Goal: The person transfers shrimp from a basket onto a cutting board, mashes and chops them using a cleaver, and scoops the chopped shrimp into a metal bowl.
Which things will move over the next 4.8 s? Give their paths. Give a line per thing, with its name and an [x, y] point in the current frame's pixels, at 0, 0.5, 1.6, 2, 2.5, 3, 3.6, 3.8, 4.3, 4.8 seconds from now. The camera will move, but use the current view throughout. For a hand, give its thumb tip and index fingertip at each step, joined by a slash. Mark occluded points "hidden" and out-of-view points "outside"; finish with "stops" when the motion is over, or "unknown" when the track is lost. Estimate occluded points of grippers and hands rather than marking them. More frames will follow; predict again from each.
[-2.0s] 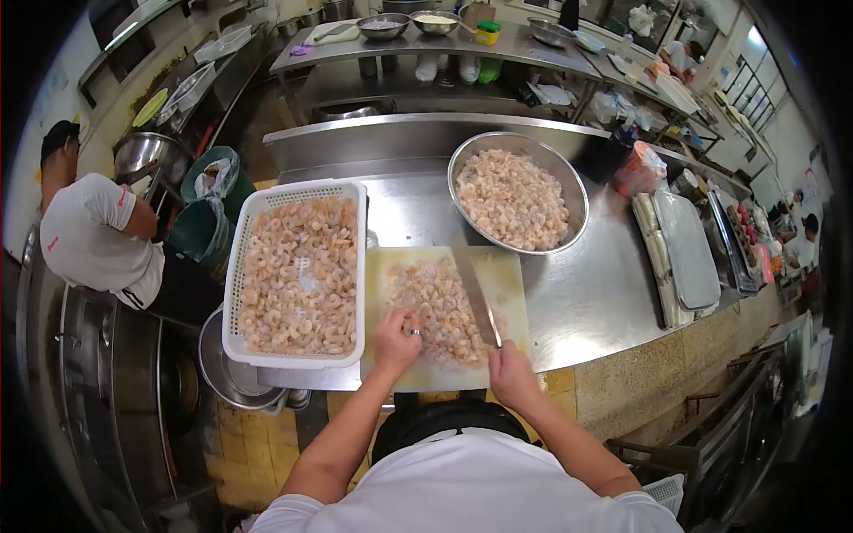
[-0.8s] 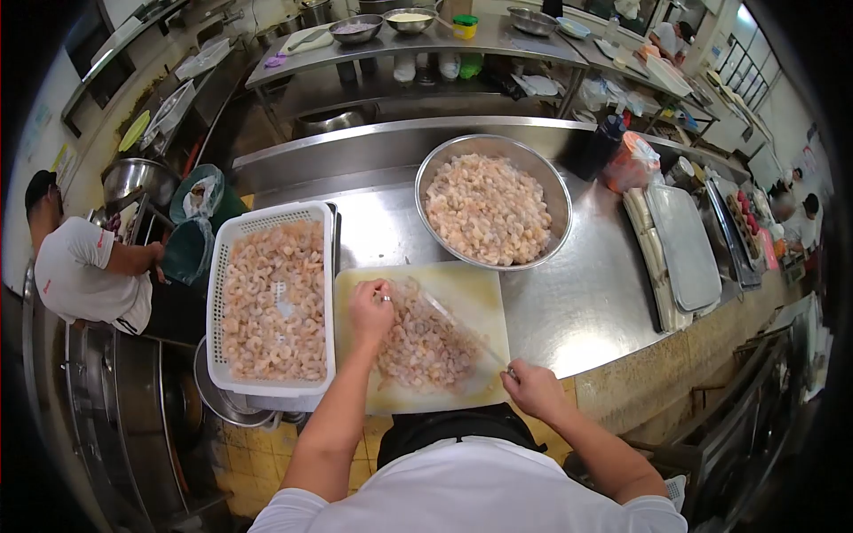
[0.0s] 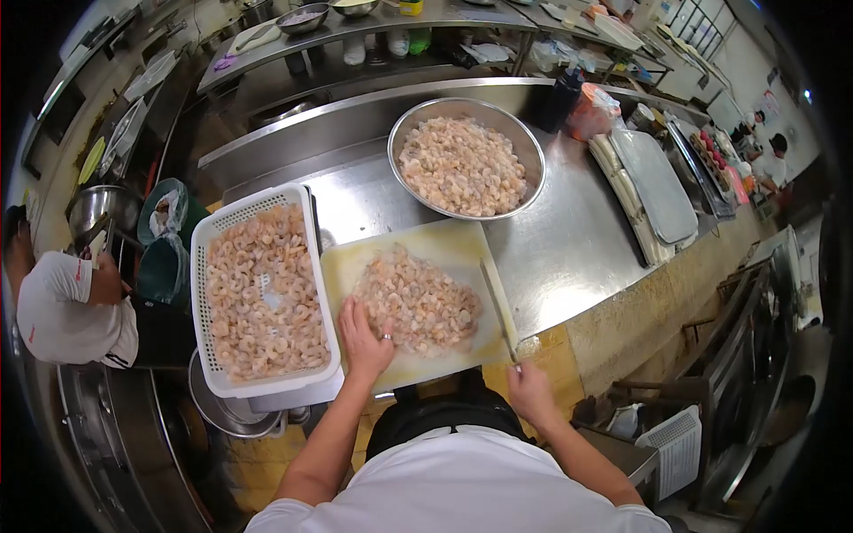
steel cleaver: [501, 310] [496, 313] [417, 287] [394, 285] [382, 298] [411, 239] [423, 282] [392, 275] [397, 291] [405, 318]
large pile of chopped shrimp: [416, 301] [409, 302] [391, 299] [387, 300] [387, 300] [387, 300] [400, 310] stops
left hand: [385, 325]/[361, 302] [380, 322]/[355, 300] [375, 309]/[352, 292] [360, 313]/[338, 301] [357, 315]/[337, 305] [353, 289]/[332, 282] [345, 274]/[356, 272] [350, 303]/[348, 295] [348, 318]/[339, 308] [351, 324]/[339, 315]
right hand: [508, 368]/[515, 373] [510, 359]/[511, 368] [443, 341]/[455, 342] [436, 338]/[448, 337] [419, 342]/[431, 338] [458, 279]/[467, 279] [481, 313]/[492, 312] [446, 308]/[455, 306] [456, 320]/[465, 316] [464, 343]/[475, 339]

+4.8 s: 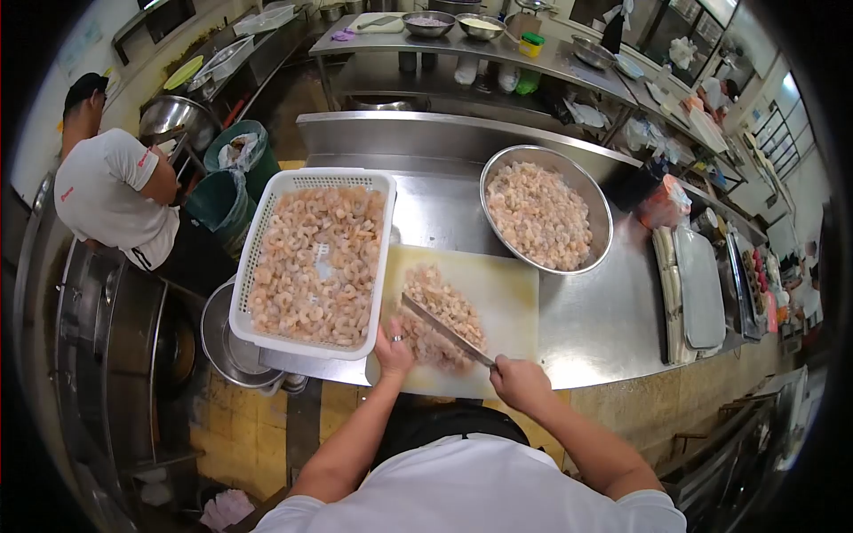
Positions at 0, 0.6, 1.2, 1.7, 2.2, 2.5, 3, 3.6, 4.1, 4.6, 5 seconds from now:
steel cleaver: [448, 332] [516, 328] [472, 340] [526, 304] [587, 205] [585, 202] [580, 259] [543, 311] [540, 313] [466, 297] [451, 301]
large pile of chopped shrimp: [440, 320] [446, 322] [446, 312] [511, 254] [558, 197] hidden hidden hidden hidden hidden hidden
small clump of chopped shrimp: hidden hidden hidden [448, 344] [448, 344] [448, 344] [448, 344] [448, 344] [448, 344] [433, 335] [427, 341]
left hand: [394, 320]/[384, 307] [430, 320]/[404, 293] [462, 327]/[442, 289] [527, 270]/[512, 225] [509, 192]/[507, 181] [446, 223]/[437, 213] [460, 251]/[458, 254] [461, 250]/[460, 241] [453, 239]/[450, 238] [420, 331]/[420, 317] [404, 354]/[391, 336]
right hand: [492, 373]/[502, 373] [534, 363]/[535, 374] [476, 363]/[480, 384] [533, 325]/[531, 349] [592, 241]/[596, 240] [595, 253]/[597, 257] [592, 323]/[591, 328] [560, 371]/[560, 374] [559, 372]/[560, 373] [509, 334]/[510, 327] [499, 326]/[496, 316]

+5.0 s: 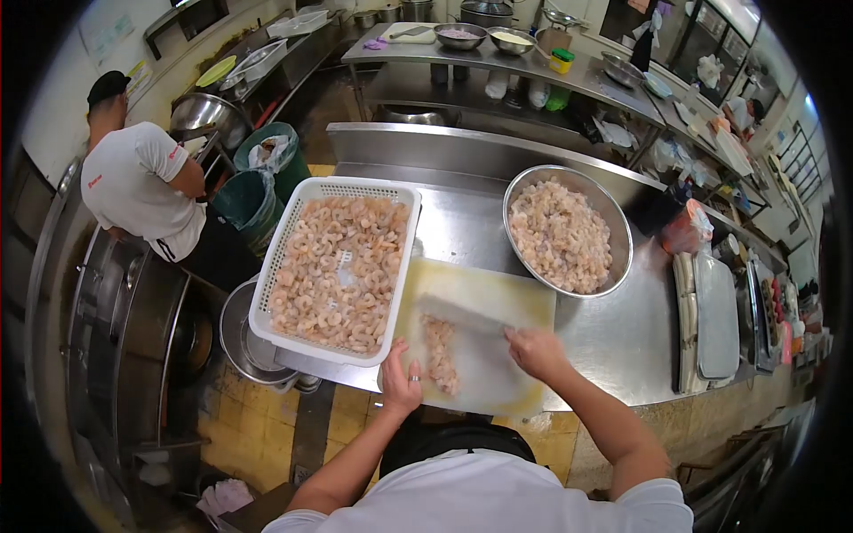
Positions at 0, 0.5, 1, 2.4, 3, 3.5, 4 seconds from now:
steel cleaver: [467, 317] [519, 383] [466, 374] [619, 220] [637, 224] [652, 229] [618, 253]
left hand: [416, 365]/[405, 347] [441, 348]/[432, 319] [454, 384]/[441, 338] [590, 231]/[580, 210] [607, 247]/[594, 219] [586, 208]/[575, 194] [560, 187]/[562, 191]
right hand: [512, 345]/[510, 335] [521, 426]/[519, 440] [459, 412]/[458, 424] [619, 268]/[617, 273] [633, 270]/[630, 275] [646, 278]/[642, 282] [624, 318]/[625, 324]

